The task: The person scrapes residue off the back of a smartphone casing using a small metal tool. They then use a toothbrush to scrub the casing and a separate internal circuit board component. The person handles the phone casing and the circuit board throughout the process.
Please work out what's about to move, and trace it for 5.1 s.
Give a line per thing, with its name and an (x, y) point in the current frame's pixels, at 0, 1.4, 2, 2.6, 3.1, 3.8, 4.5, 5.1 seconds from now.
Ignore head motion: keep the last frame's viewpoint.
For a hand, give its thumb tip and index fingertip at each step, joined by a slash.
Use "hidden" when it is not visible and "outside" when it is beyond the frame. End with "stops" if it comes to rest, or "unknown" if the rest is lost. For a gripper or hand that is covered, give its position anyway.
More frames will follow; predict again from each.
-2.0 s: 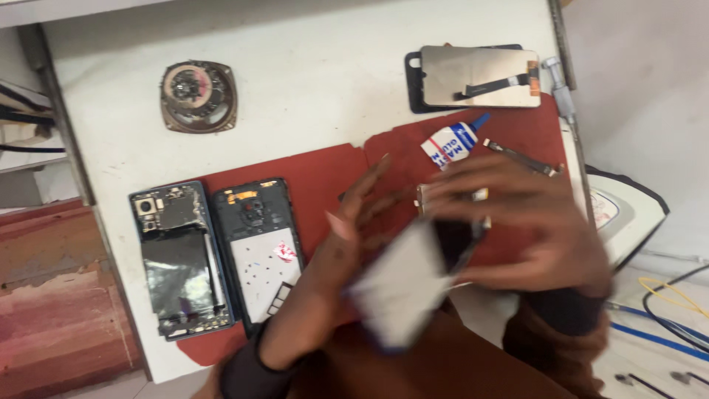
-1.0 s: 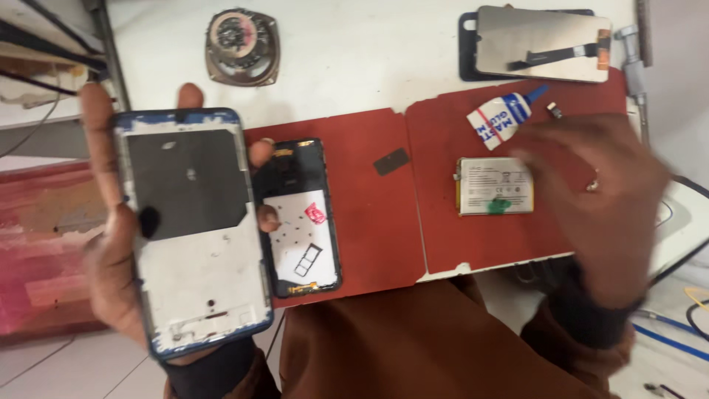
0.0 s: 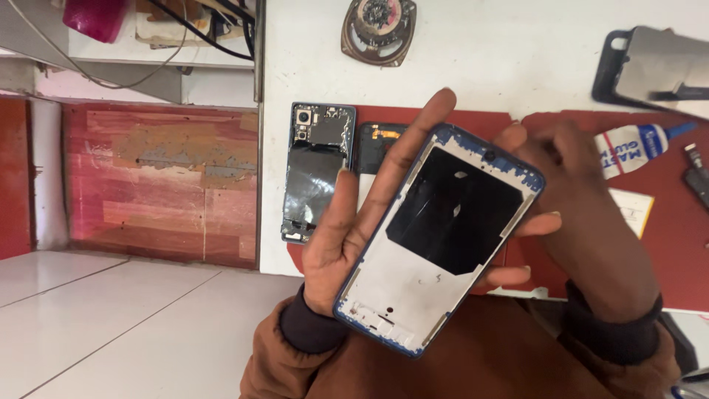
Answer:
blue-edged phone casing: (440, 241) (463, 225) (467, 231) (454, 232) (441, 210) (460, 199) (507, 254) (501, 185)
small flat metal scraper blade: hidden (478, 147) (461, 158) (454, 149) (405, 221) (478, 198) (548, 176) (588, 121)
left hand: (335, 167)/(442, 105) (434, 190)/(448, 121) (425, 208)/(454, 123) (370, 157)/(460, 109) (370, 132)/(441, 111) (416, 116)/(462, 105) (448, 138)/(510, 111) (527, 243)/(446, 127)
right hand: (509, 193)/(504, 156) (482, 159)/(504, 146) (457, 167)/(476, 164) (463, 167)/(475, 138) (425, 235)/(419, 209) (449, 298)/(428, 278) (565, 182)/(553, 177) (590, 130)/(594, 115)

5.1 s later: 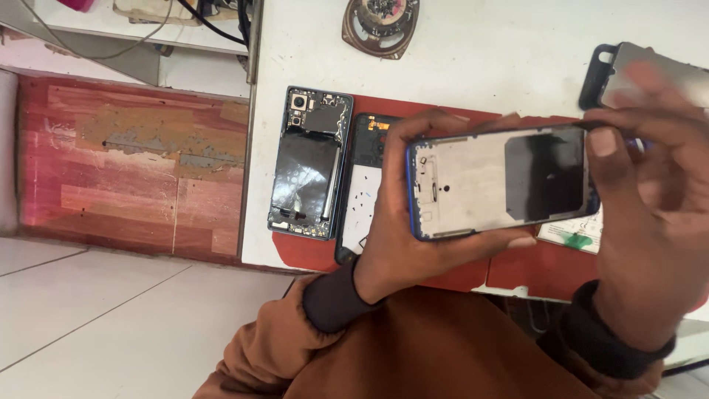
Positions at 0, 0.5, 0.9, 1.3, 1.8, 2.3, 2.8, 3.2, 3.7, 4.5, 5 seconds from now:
blue-edged phone casing: (501, 183) (510, 194) (507, 198) (503, 206) (498, 208) (497, 200) (497, 206) (507, 212) (506, 209) (506, 210) (507, 215)
small flat metal scraper blade: (588, 126) (453, 161) (447, 162) (435, 195) hidden hidden hidden (468, 171) (440, 182) (444, 183) (442, 216)
left hand: (522, 241)/(453, 122) (508, 241)/(463, 125) (506, 242)/(476, 140) (498, 254)/(477, 160) (496, 256)/(472, 164) (503, 256)/(473, 160) (496, 255)/(476, 158) (509, 263)/(481, 175) (500, 255)/(475, 164) (496, 259)/(469, 169) (499, 267)/(473, 176)
right hand: (590, 136)/(592, 122) (467, 179)/(482, 151) (459, 177)/(472, 152) (448, 210)/(444, 184) (445, 220)/(446, 196) (449, 232)/(443, 209) (450, 244)/(438, 220) (484, 189)/(501, 163) (456, 207)/(456, 181) (456, 209)/(453, 186) (465, 229)/(462, 206)

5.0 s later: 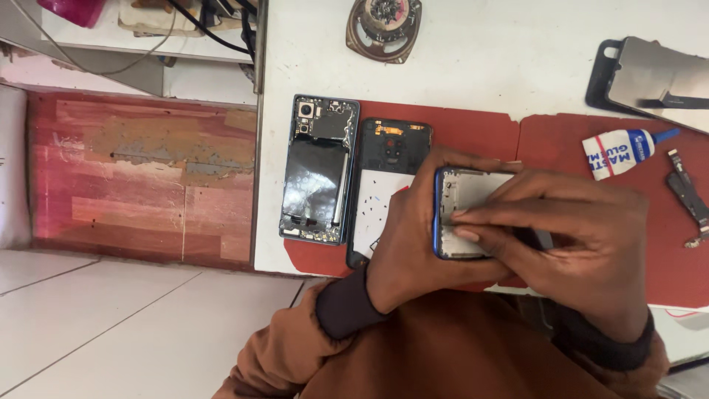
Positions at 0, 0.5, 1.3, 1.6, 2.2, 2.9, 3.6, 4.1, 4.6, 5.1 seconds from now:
blue-edged phone casing: (514, 215) (515, 222) (516, 227) (511, 221) (509, 225) (507, 219) (506, 238) (456, 233) stops
small flat metal scraper blade: (449, 219) (464, 222) (458, 187) (455, 187) (447, 187) (445, 215) (442, 241) (508, 151) (456, 150) (431, 196)
left hand: (509, 268)/(478, 177) (514, 279)/(481, 185) (520, 285)/(485, 192) (516, 279)/(476, 180) (516, 280)/(473, 184) (514, 273)/(472, 180) (497, 298)/(491, 191) (404, 162)/(483, 130) (412, 159)/(498, 185) (409, 158)/(489, 173)
right hand: (473, 232)/(469, 209) (479, 238)/(476, 211) (476, 202)/(489, 173) (457, 229)/(456, 203) (462, 197)/(472, 168) (453, 220)/(453, 195) (458, 263)/(453, 236) (508, 168)/(533, 150) (463, 163)/(478, 139) (444, 193)/(445, 169)

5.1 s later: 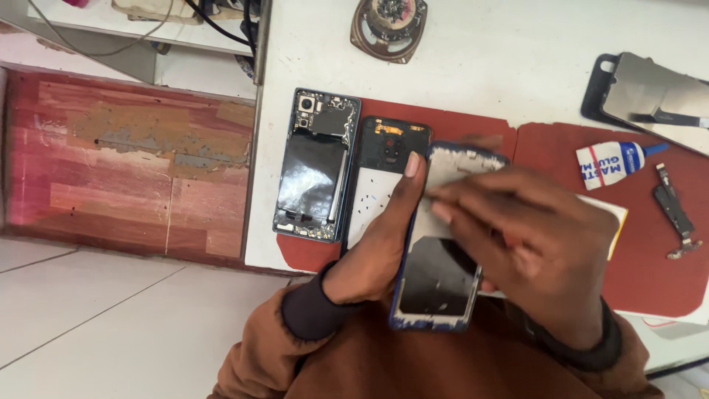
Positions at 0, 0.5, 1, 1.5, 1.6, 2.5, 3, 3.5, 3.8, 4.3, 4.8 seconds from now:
blue-edged phone casing: (448, 236) (454, 215) (446, 210) (443, 205) (443, 199) (453, 225) (449, 219) (443, 217) stops
small flat metal scraper blade: (430, 196) (436, 171) hidden hidden hidden (457, 133) (419, 197) (414, 199) (406, 222) (412, 210) hidden
left hand: (409, 158)/(485, 178) (423, 162)/(446, 142) (403, 137)/(464, 147) (392, 123)/(479, 123) (388, 124)/(479, 120) (408, 154)/(464, 155) (400, 148)/(460, 154) (396, 143)/(463, 154) (396, 145)/(460, 152) (388, 144)/(451, 144) (385, 134)/(464, 122)
right hand: (443, 194)/(445, 171) (434, 190)/(440, 164) (427, 234)/(421, 214) (422, 267)/(412, 246) (423, 278)/(409, 257) (464, 149)/(483, 124) (433, 203)/(429, 180) (422, 194)/(420, 169) (424, 221)/(420, 198) (415, 221)/(410, 202) (418, 253)/(409, 228)

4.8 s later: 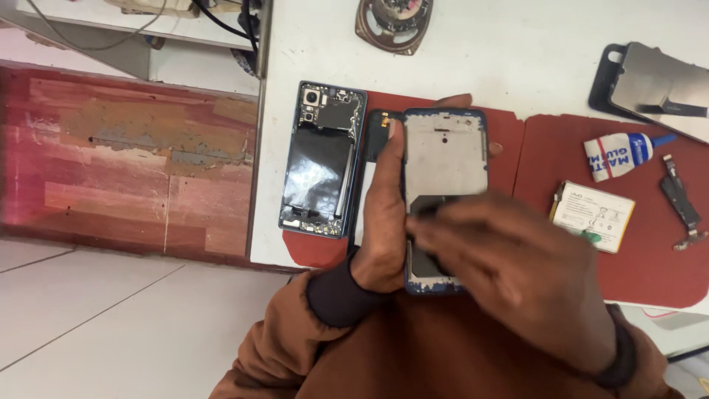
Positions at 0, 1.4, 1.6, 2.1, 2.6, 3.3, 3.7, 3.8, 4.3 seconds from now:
blue-edged phone casing: (445, 199) (452, 181) (457, 184) (467, 205) (464, 208) (469, 205) (461, 209) stops
small flat metal scraper blade: hidden hidden (473, 145) (453, 113) (445, 128) (471, 182) (467, 119) (465, 119) (447, 147)
left hand: (388, 119)/(468, 104) (389, 103)/(465, 95) (395, 103)/(477, 99) (413, 138)/(464, 130) (415, 154)/(453, 131) (419, 126)/(497, 152) (419, 132)/(501, 158) (418, 132)/(499, 161) (414, 144)/(473, 156)
right hand: (424, 239)/(415, 213) (478, 231)/(443, 219) (481, 160)/(480, 132) (466, 129)/(480, 106) (452, 140)/(463, 115) (476, 200)/(473, 170) (475, 135)/(489, 108) (476, 136)/(492, 110) (456, 169)/(464, 142)

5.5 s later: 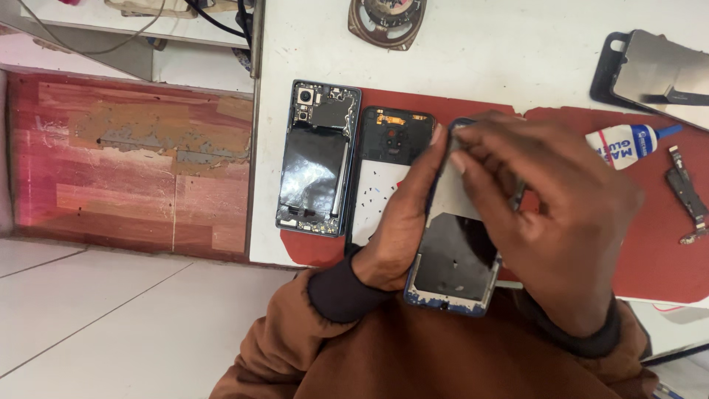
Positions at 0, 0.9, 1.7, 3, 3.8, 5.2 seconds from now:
blue-edged phone casing: (466, 216) (460, 212) (449, 203) (483, 154) (494, 216) (496, 285)
small flat metal scraper blade: (456, 144) (476, 119) hidden (481, 143) (405, 217) (410, 274)
left hand: (424, 138)/(487, 162) (425, 138)/(493, 162) (401, 132)/(470, 134) (503, 213)/(436, 131) (507, 278)/(442, 194) (509, 358)/(441, 263)
right hand: (462, 166)/(472, 141) (482, 139)/(500, 112) (435, 270)/(427, 243) (493, 152)/(508, 131) (426, 236)/(426, 200) (429, 287)/(414, 252)

